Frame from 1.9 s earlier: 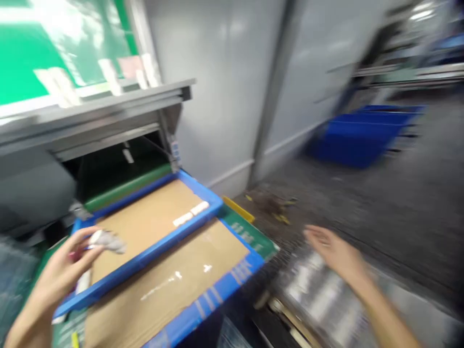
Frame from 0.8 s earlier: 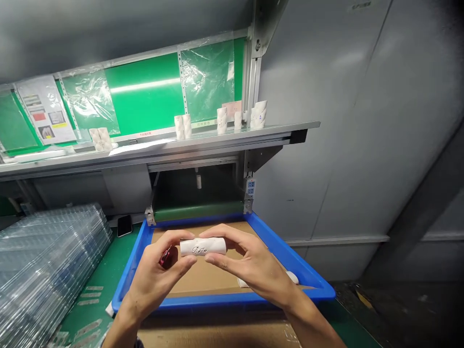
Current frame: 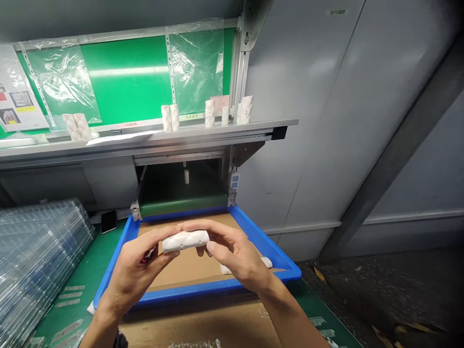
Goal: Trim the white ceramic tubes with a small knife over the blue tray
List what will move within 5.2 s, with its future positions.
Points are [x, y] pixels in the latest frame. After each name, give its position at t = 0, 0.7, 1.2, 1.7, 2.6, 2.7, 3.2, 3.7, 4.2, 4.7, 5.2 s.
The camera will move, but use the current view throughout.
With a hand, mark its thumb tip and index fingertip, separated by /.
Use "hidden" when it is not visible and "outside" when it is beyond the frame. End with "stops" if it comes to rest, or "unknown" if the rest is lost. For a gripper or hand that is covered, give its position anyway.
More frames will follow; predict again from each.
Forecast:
white ceramic tube: [186, 241] [185, 243] [190, 230] [187, 239] [189, 242] [189, 241] [187, 239] [188, 235] [186, 239] [180, 239] [181, 245]
small pink-handled knife: [149, 255] [149, 255] [154, 245] [137, 257] [137, 260] [137, 259] [154, 249] [153, 249] [151, 248] [163, 250] [143, 253]
left hand: [175, 249]/[179, 231] [175, 250]/[178, 234] [159, 240]/[161, 245] [179, 247]/[170, 234] [181, 249]/[173, 233] [181, 249]/[174, 233] [171, 240]/[179, 232] [174, 245]/[177, 230] [174, 247]/[176, 234] [178, 247]/[176, 238] [183, 253]/[166, 252]
right hand: [203, 244]/[182, 230] [203, 248]/[181, 233] [197, 237]/[188, 226] [194, 244]/[184, 235] [194, 248]/[184, 237] [194, 247]/[184, 237] [194, 246]/[182, 234] [189, 244]/[186, 216] [190, 246]/[184, 219] [181, 244]/[178, 234] [185, 252]/[174, 237]

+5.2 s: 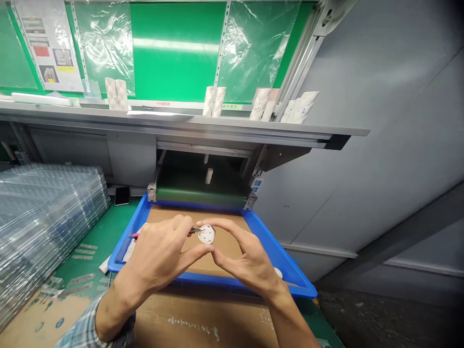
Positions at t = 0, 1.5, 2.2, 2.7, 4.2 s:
left hand: [210, 243]/[189, 237] [211, 248]/[187, 249] [208, 242]/[186, 246] stops

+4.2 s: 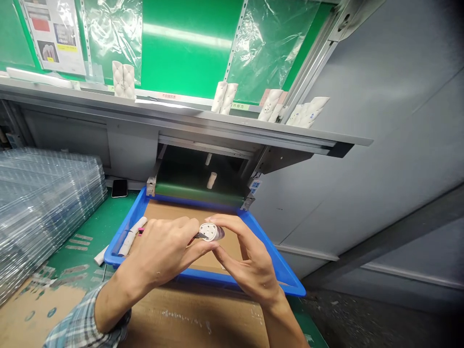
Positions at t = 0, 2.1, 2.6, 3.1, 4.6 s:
white ceramic tube: [210, 232] outside outside hidden hidden
white ceramic tube: [212, 180] hidden hidden [223, 243] [221, 219]
small pink-handled knife: [169, 233] hidden hidden [194, 233] [173, 226]
right hand: [211, 240]/[211, 223] outside outside outside [223, 228]/[220, 214]

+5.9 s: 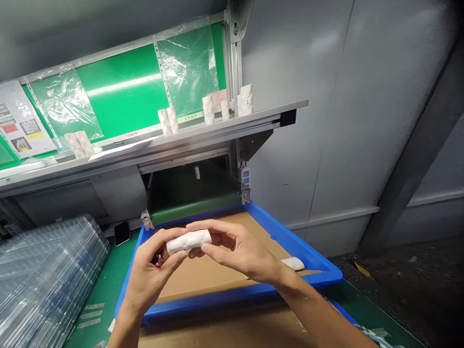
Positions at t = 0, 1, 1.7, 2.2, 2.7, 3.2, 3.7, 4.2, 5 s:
small pink-handled knife: [158, 261] [161, 259] [162, 259] [159, 261] [161, 261] [160, 261] [161, 255] [160, 249] [158, 264]
left hand: [186, 248]/[184, 234] [186, 245]/[185, 233] [189, 249]/[185, 235] [189, 249]/[188, 233] [188, 249]/[188, 234] [185, 248]/[181, 228] [185, 247]/[183, 237] [169, 241]/[171, 261] [194, 254]/[180, 265]
right hand: [200, 245]/[186, 230] [198, 246]/[190, 229] [196, 249]/[190, 233] [201, 245]/[188, 226] [204, 242]/[189, 233] [197, 241]/[189, 233] [195, 248]/[187, 233] [192, 248]/[187, 233] [196, 251]/[190, 241]

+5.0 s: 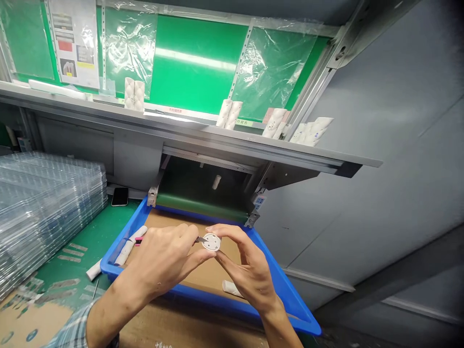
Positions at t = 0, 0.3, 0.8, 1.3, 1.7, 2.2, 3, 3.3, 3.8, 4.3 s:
small pink-handled knife: [168, 240] [170, 243] [173, 234] [168, 238] [169, 239] [169, 242] [176, 238] [175, 238] [184, 239] [181, 234]
left hand: [210, 248]/[187, 249] [209, 249]/[194, 251] [210, 249]/[192, 241] [207, 256]/[189, 246] [209, 254]/[191, 246] [208, 253]/[190, 248] [202, 240]/[215, 228] [200, 240]/[214, 227] [199, 240]/[212, 232] [202, 238]/[210, 229]
right hand: [211, 246]/[213, 234] [213, 245]/[214, 234] [206, 248]/[204, 226] [208, 253]/[200, 237] [209, 252]/[205, 237] [208, 252]/[203, 239] [216, 243]/[218, 233] [216, 243]/[217, 234] [215, 244]/[214, 234] [211, 248]/[216, 227]

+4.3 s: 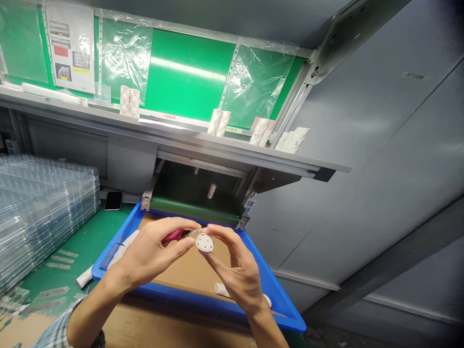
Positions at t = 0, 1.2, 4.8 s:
white ceramic tube: [204, 242] [201, 240] [214, 229]
small pink-handled knife: [174, 236] [162, 239] outside
left hand: [193, 240]/[202, 230] [204, 252]/[181, 247] [117, 299]/[123, 279]
right hand: [203, 249]/[207, 228] [198, 248]/[198, 230] [208, 234]/[208, 225]

